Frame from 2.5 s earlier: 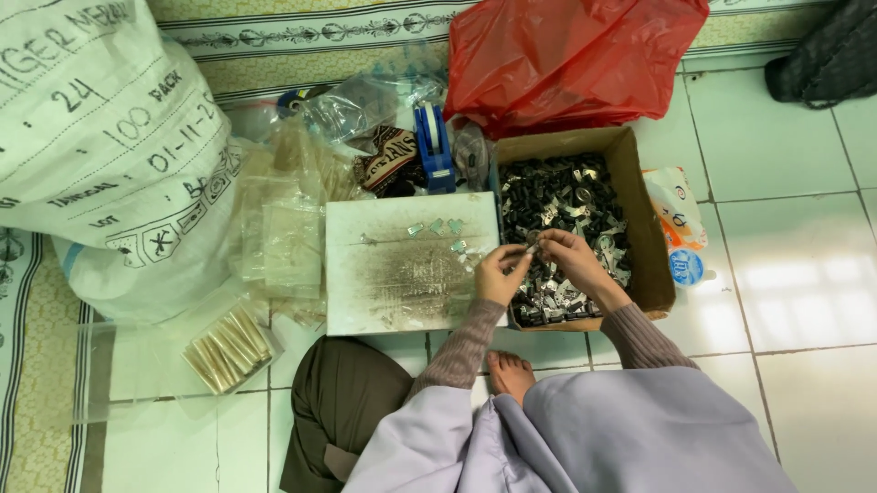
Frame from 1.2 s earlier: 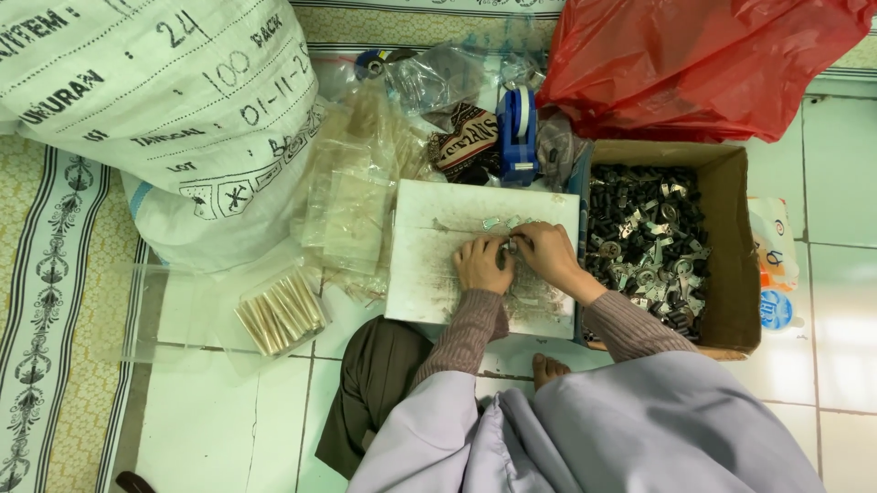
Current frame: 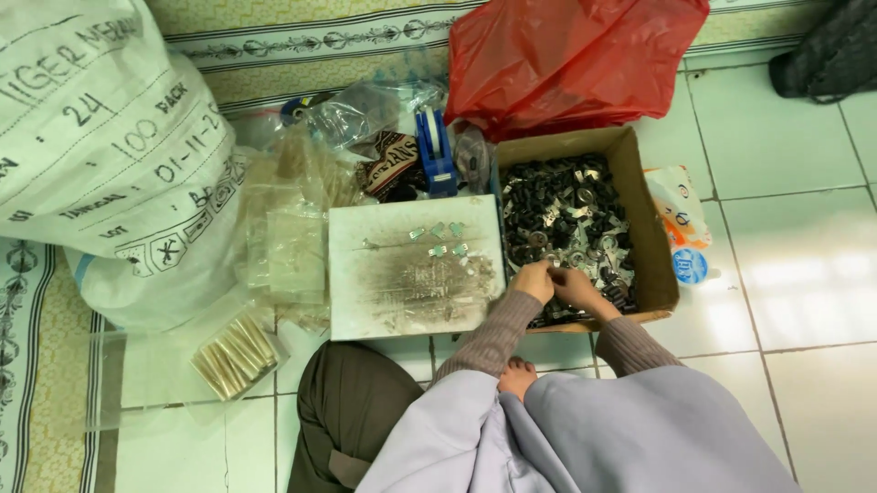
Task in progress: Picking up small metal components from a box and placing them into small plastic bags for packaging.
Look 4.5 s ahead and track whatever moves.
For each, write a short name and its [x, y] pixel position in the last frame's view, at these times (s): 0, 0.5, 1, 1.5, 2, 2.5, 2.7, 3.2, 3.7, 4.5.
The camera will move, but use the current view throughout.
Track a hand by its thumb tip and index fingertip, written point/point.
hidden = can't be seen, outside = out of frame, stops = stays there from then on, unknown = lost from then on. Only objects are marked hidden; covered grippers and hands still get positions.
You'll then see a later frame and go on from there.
small silver metal clip: hidden hidden hidden hidden hidden hidden hidden [565, 265] [565, 264] [515, 251]
left hand: [546, 274]/[551, 272] [540, 295]/[537, 268] [537, 287]/[537, 278] [541, 291]/[541, 265] [546, 289]/[548, 285] [549, 281]/[547, 266] [556, 273]/[549, 256] [562, 271]/[557, 259] [569, 273]/[559, 258] [515, 253]/[516, 243]
right hand: [544, 281]/[546, 278] [561, 297]/[559, 264] [568, 296]/[563, 281] [565, 295]/[574, 260] [568, 294]/[591, 259] [568, 295]/[579, 276] [570, 294]/[574, 281] [587, 261]/[584, 257] [576, 268]/[575, 262] [525, 257]/[521, 251]

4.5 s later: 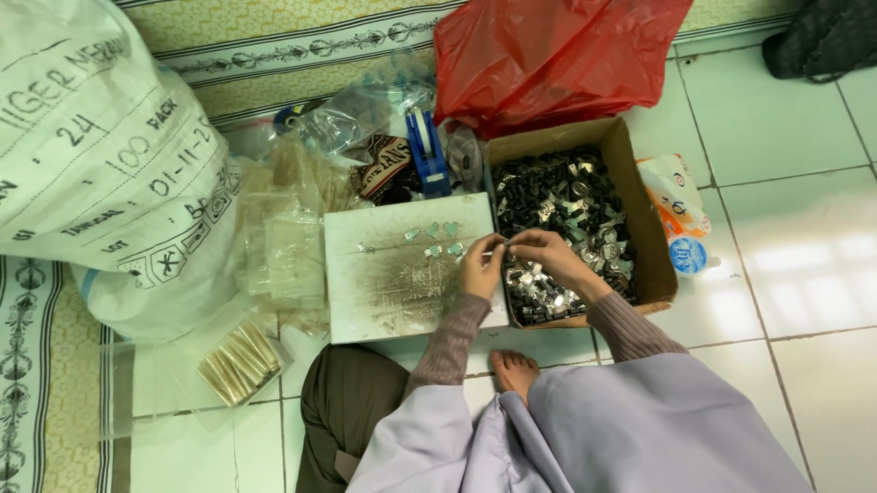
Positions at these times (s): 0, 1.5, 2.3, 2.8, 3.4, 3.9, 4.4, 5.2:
small silver metal clip: [503, 245] [418, 256] stops
left hand: [502, 247]/[502, 237] [422, 266]/[416, 254] [542, 268]/[538, 253] [536, 292]/[532, 269] [531, 278]/[527, 279] [530, 265]/[529, 254] [537, 263]/[536, 255] [537, 282]/[534, 271]
right hand: [511, 251]/[507, 245] [443, 279]/[438, 256] [551, 262]/[552, 261] [553, 294]/[550, 266] [560, 292]/[565, 279] [572, 267]/[568, 260] [555, 295]/[553, 263] [557, 279]/[557, 275]

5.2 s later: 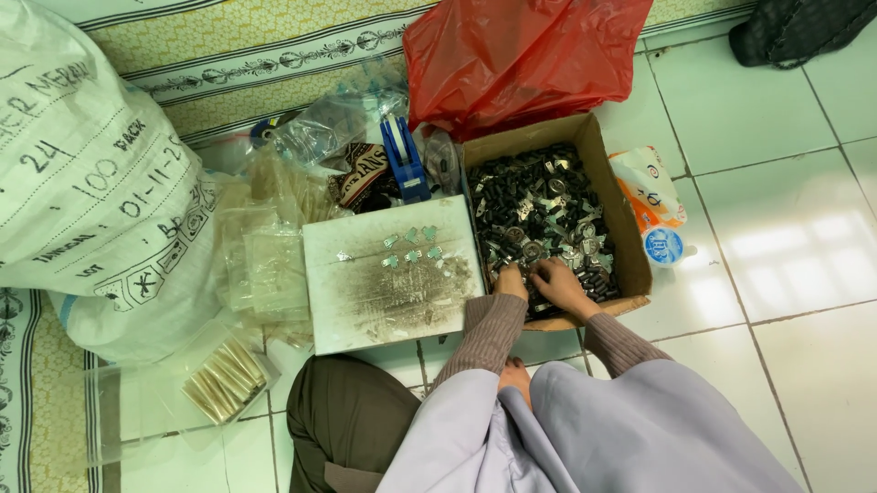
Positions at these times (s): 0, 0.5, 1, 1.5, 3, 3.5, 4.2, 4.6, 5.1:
small silver metal clip: hidden [531, 256] [530, 250] [532, 250] [439, 278] stops
left hand: [515, 281]/[513, 271] [529, 257]/[525, 251] [522, 252]/[520, 244] [518, 254]/[517, 246] [438, 283]/[417, 264] [437, 281]/[427, 268] [428, 279]/[420, 269] [542, 279]/[543, 269] [523, 295]/[521, 269]
right hand: [533, 277]/[533, 273] [533, 261]/[532, 262] [544, 254]/[544, 253] [551, 247]/[545, 250] [447, 280]/[443, 274] [451, 276]/[449, 264] [487, 243]/[484, 239] [541, 275]/[542, 272] [539, 293]/[535, 261]

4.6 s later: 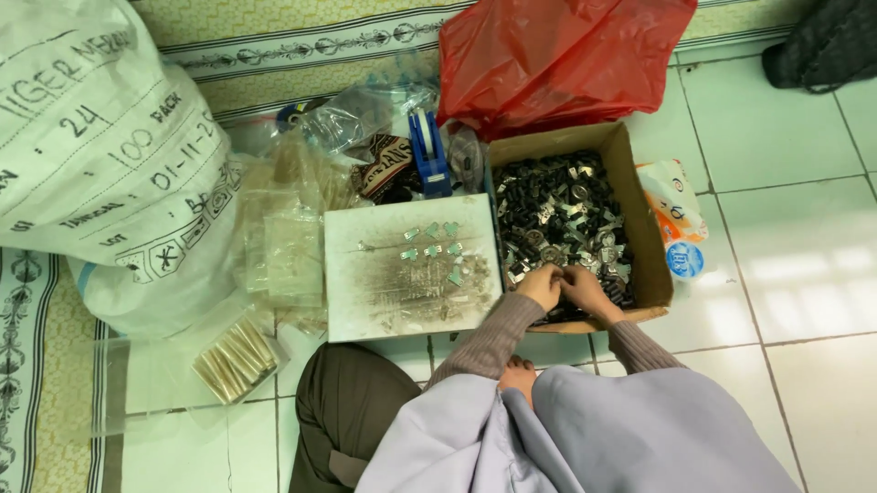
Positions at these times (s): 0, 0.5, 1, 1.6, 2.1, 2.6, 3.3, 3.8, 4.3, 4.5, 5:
left hand: [559, 284]/[561, 274] [537, 300]/[536, 273] [540, 301]/[537, 285] [536, 299]/[536, 289] [548, 290]/[543, 282] [549, 281]/[552, 271] [540, 294]/[538, 294] [551, 258]/[546, 255] [561, 263]/[556, 255] [554, 264]/[553, 255] [569, 260]/[562, 255]
right hand: [558, 280]/[558, 278] [555, 299]/[553, 266] [559, 293]/[560, 282] [563, 299]/[561, 288] [559, 276]/[559, 273] [588, 258]/[576, 252] [579, 266]/[573, 256] [578, 258]/[580, 250] [569, 263]/[569, 256] [577, 256]/[574, 251] [572, 257]/[566, 246]

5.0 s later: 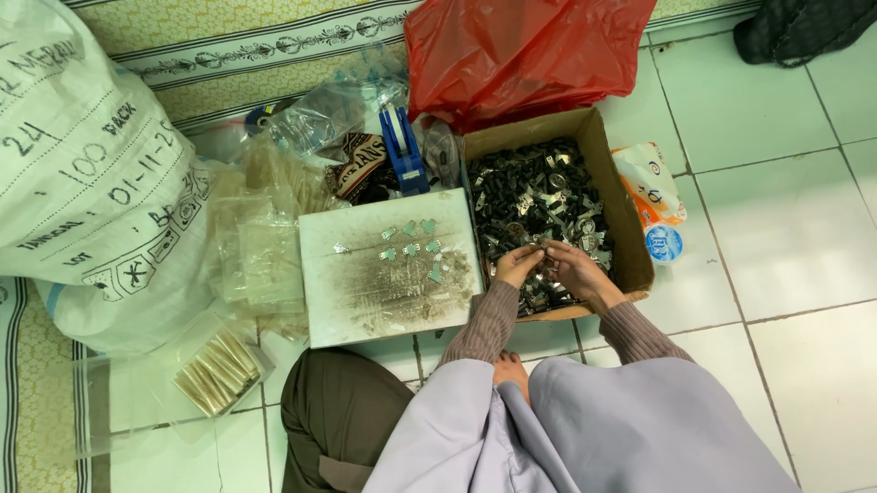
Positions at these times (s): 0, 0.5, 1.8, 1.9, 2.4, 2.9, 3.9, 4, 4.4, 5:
small silver metal clip: [541, 248] [491, 243] [413, 275] stops
left hand: [545, 252]/[539, 248] [498, 252]/[491, 244] [416, 286]/[411, 280] [417, 286]/[411, 280] [418, 282]/[410, 278] [469, 248]/[457, 233] [509, 269]/[507, 273] [510, 270]/[508, 270] [523, 260]/[519, 248] [524, 249]/[522, 244]
right hand: [545, 250]/[538, 239] [497, 250]/[493, 245] [429, 279]/[430, 274] [428, 280]/[429, 269] [434, 273]/[428, 258] [517, 244]/[529, 221] [552, 268]/[554, 245] [552, 270]/[555, 246] [540, 253]/[541, 246] [558, 245]/[555, 244]

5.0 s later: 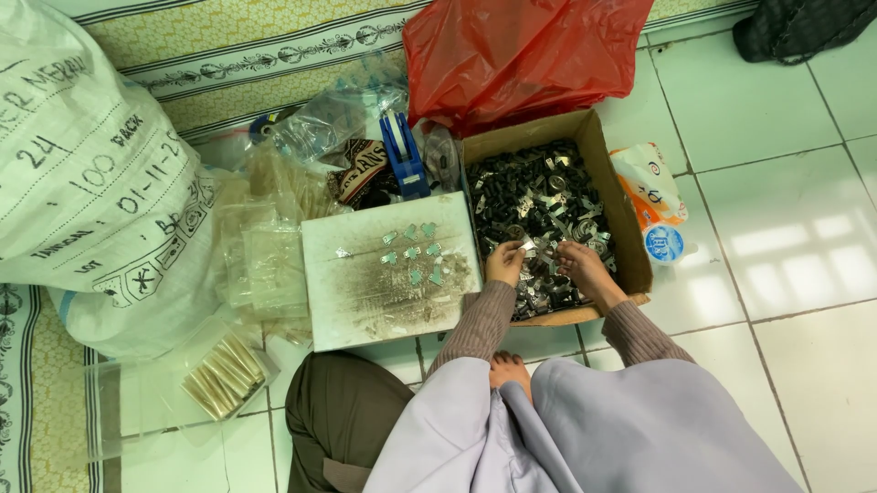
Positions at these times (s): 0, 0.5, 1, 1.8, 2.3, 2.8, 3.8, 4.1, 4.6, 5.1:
small silver metal clip: [528, 245] [537, 254] [531, 251] [538, 255] [539, 252] [474, 241] [408, 279] [405, 278] [399, 277] [393, 276]
left hand: [523, 250]/[522, 245] [534, 255]/[533, 249] [527, 255]/[523, 253] [534, 255]/[528, 257] [538, 254]/[534, 253] [469, 243]/[465, 238] [408, 281]/[397, 271] [403, 280]/[394, 271] [386, 266]/[382, 258] [514, 287]/[509, 287]
right hand: [557, 246]/[555, 245] [543, 259]/[538, 252] [554, 247]/[550, 244] [548, 250]/[545, 246] [539, 253]/[539, 248] [472, 252]/[473, 241] [444, 273]/[442, 261] [444, 270]/[442, 258] [532, 225]/[534, 214] [515, 295]/[524, 272]

